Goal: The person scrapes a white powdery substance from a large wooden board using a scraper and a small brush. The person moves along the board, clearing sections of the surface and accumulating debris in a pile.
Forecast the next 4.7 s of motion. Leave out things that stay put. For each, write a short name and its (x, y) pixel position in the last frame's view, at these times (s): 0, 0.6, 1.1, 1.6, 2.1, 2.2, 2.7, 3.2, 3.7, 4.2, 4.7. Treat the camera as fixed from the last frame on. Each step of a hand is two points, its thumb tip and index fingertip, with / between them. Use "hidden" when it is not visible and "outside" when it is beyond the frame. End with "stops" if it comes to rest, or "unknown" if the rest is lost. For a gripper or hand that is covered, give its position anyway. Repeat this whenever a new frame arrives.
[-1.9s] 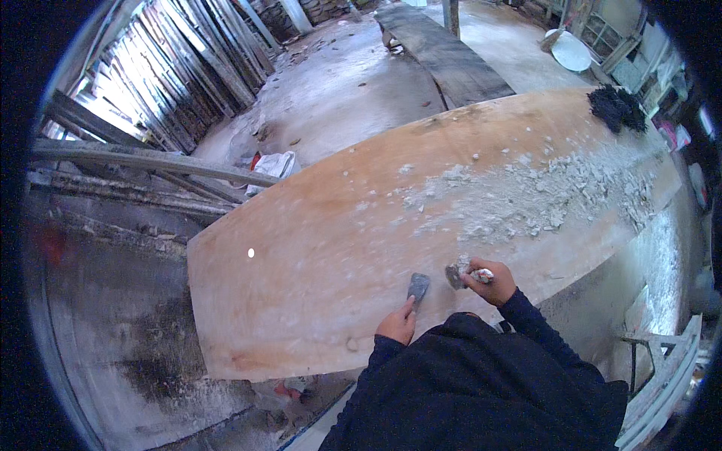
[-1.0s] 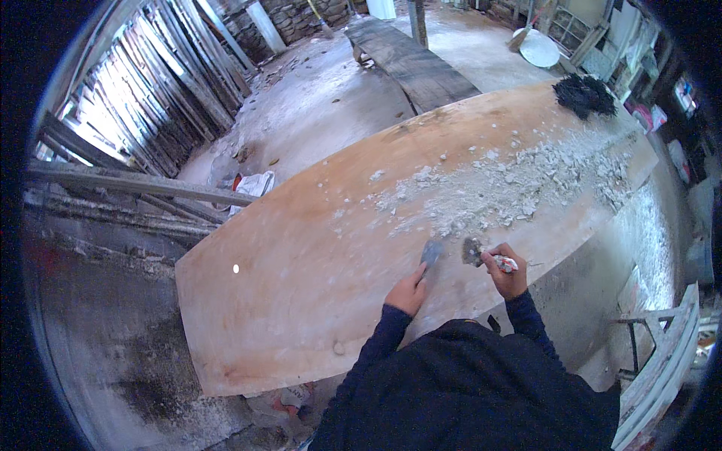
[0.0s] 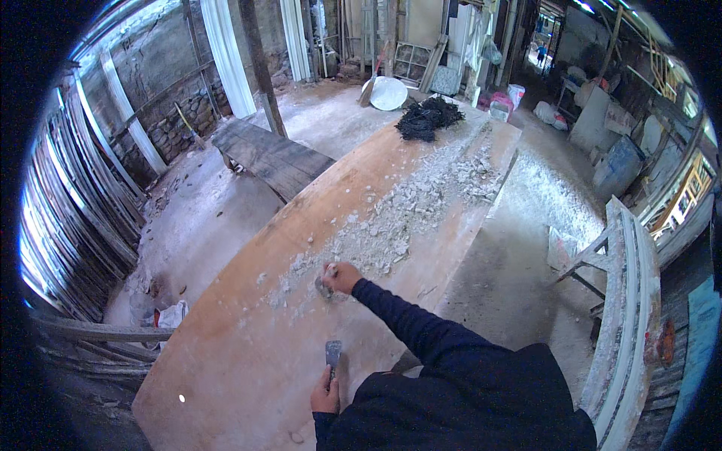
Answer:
metal scraper: (333, 359) (351, 324) (348, 291) (356, 334) (353, 348) (353, 349) (359, 325) (361, 323) (355, 278) (365, 269) (372, 257)
small brush: (326, 282) (382, 241) (401, 258) (340, 304) (387, 210) (404, 196) (377, 283) (423, 224) (405, 238) (420, 240) (421, 240)
left hand: (336, 381)/(327, 367) (357, 346)/(346, 335) (353, 299)/(343, 292) (366, 350)/(348, 346) (368, 364)/(349, 363) (368, 364)/(350, 362) (368, 343)/(352, 338) (370, 340)/(355, 334) (361, 289)/(351, 283) (372, 276)/(362, 270) (377, 263)/(366, 259)
right hand: (322, 281)/(328, 276) (381, 241)/(384, 240) (406, 258)/(408, 256) (347, 300)/(347, 295) (386, 206)/(389, 208) (400, 195)/(404, 196) (382, 277)/(383, 277) (426, 221)/(428, 221) (412, 237)/(413, 237) (427, 241)/(428, 240) (427, 241)/(428, 239)

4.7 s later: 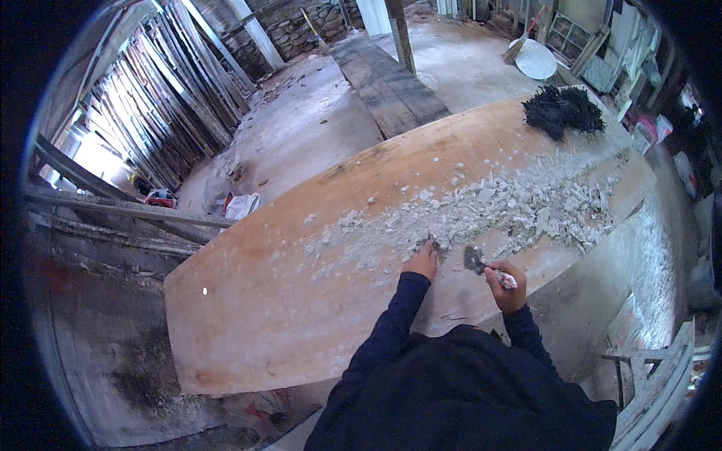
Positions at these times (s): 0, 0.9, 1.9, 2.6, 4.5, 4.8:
metal scraper: (432, 246) (358, 300) (371, 297) (379, 308) (378, 305) (379, 301)
small brush: (483, 265) (466, 214) (480, 229) (525, 231) (538, 173) (498, 206)
left hand: (433, 256)/(426, 244) (361, 319)/(348, 311) (373, 320)/(360, 310) (377, 329)/(365, 316) (378, 326)/(367, 316) (378, 322)/(368, 312)
right hand: (488, 271)/(491, 268) (470, 208)/(471, 209) (485, 227)/(488, 227) (527, 232)/(528, 232) (534, 170)/(538, 170) (505, 204)/(507, 205)

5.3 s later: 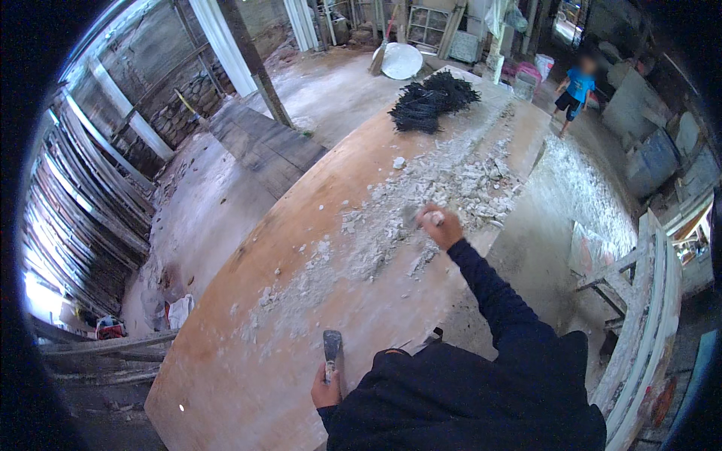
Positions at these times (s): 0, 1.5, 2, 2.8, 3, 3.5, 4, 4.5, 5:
metal scraper: (332, 352) (334, 354) (337, 351) (336, 351) (330, 353) (308, 380) (307, 395) (296, 409) (280, 412)
small brush: (421, 218) (453, 200) (434, 272) (466, 216) (416, 261) (438, 238) (393, 338) (381, 319) (388, 282)
left hand: (336, 373)/(322, 365) (339, 375)/(326, 367) (342, 373)/(330, 365) (341, 371)/(329, 363) (337, 373)/(324, 365) (322, 400)/(307, 396) (322, 412)/(308, 409) (313, 424)/(299, 423) (297, 429)/(283, 426)
right hand: (419, 222)/(422, 219) (451, 202)/(454, 198) (436, 265)/(438, 264) (458, 216)/(461, 215) (424, 260)/(425, 261) (433, 235)/(436, 233) (399, 329)/(400, 327) (395, 316)/(393, 314) (389, 275)/(392, 272)

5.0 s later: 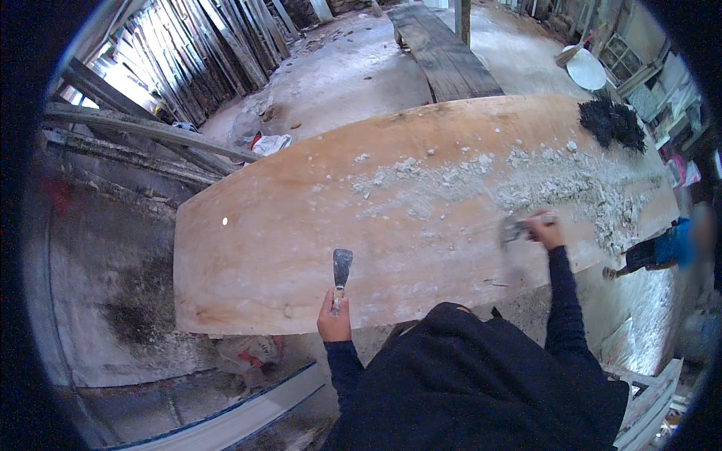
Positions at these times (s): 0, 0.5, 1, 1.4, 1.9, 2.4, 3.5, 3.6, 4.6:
metal scraper: (341, 274) (340, 267) (339, 270) (364, 253) (414, 245) (411, 247) (418, 225) (420, 216) (406, 245)
small brush: (519, 227) (398, 289) (502, 180) (432, 251) (506, 217) (495, 223) (470, 234) (462, 235) (476, 225)
left hand: (345, 299)/(331, 289) (343, 292)/(331, 282) (343, 293)/(330, 282) (363, 279)/(352, 265) (410, 265)/(407, 252) (408, 261)/(404, 251) (412, 241)/(411, 231) (413, 233)/(412, 223) (402, 260)/(400, 249)
right hand: (525, 222)/(527, 221) (410, 286)/(410, 283) (498, 182)/(501, 181) (441, 246)/(443, 243) (510, 215)/(515, 215) (497, 224)/(502, 223) (470, 241)/(475, 236) (462, 243)/(469, 238) (477, 231)/(482, 227)

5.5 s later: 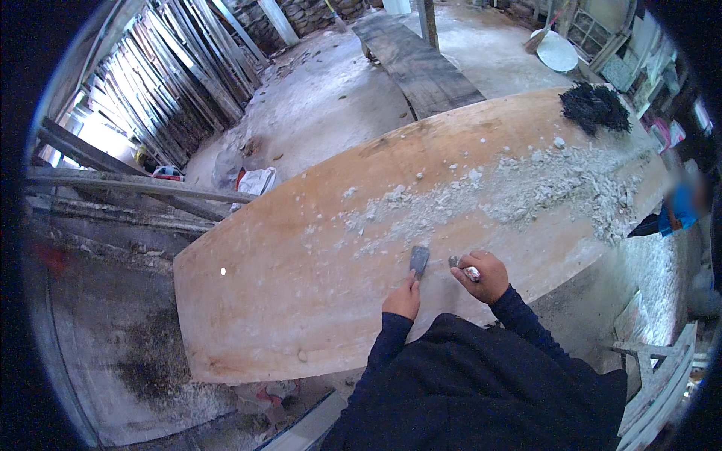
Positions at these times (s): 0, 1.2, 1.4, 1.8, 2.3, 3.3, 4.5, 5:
metal scraper: (417, 265) (421, 254) (420, 262) (419, 266) (416, 262) (424, 243) (403, 269) (409, 245)
left hand: (418, 283)/(413, 272) (421, 275)/(416, 263) (419, 276)/(416, 263) (418, 279)/(414, 268) (416, 277)/(411, 267) (424, 261)/(419, 249) (402, 287)/(398, 275) (405, 261)/(402, 249)

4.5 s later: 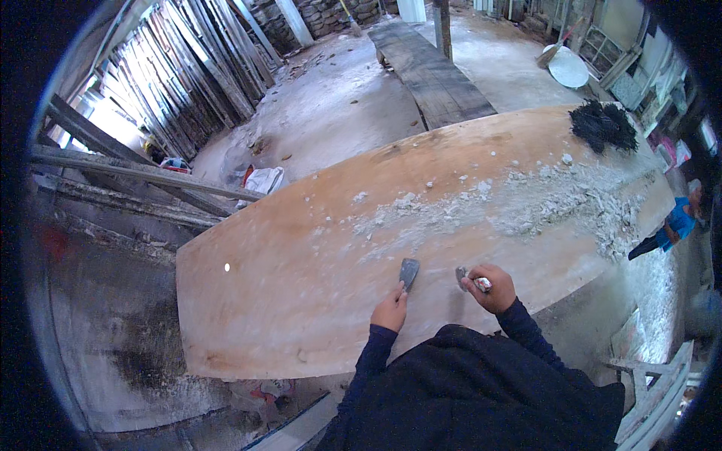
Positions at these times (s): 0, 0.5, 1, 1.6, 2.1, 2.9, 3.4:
metal scraper: (407, 276) (414, 253) (423, 231) (435, 239) (431, 253) (452, 238) (407, 267)
small brush: (469, 280) (467, 278) (465, 275) (469, 274) (483, 278) (482, 271) (467, 273)
left hand: (405, 293)/(402, 281) (410, 268)/(407, 256) (421, 245)/(417, 235) (431, 254)/(428, 245) (426, 265)/(424, 256) (444, 250)/(444, 240) (397, 287)/(394, 273)
right hand: (465, 282)/(473, 280) (464, 281)/(471, 279) (461, 279)/(469, 277) (466, 279)/(473, 276) (479, 281)/(485, 279) (477, 274)/(485, 273) (464, 268)/(472, 270)

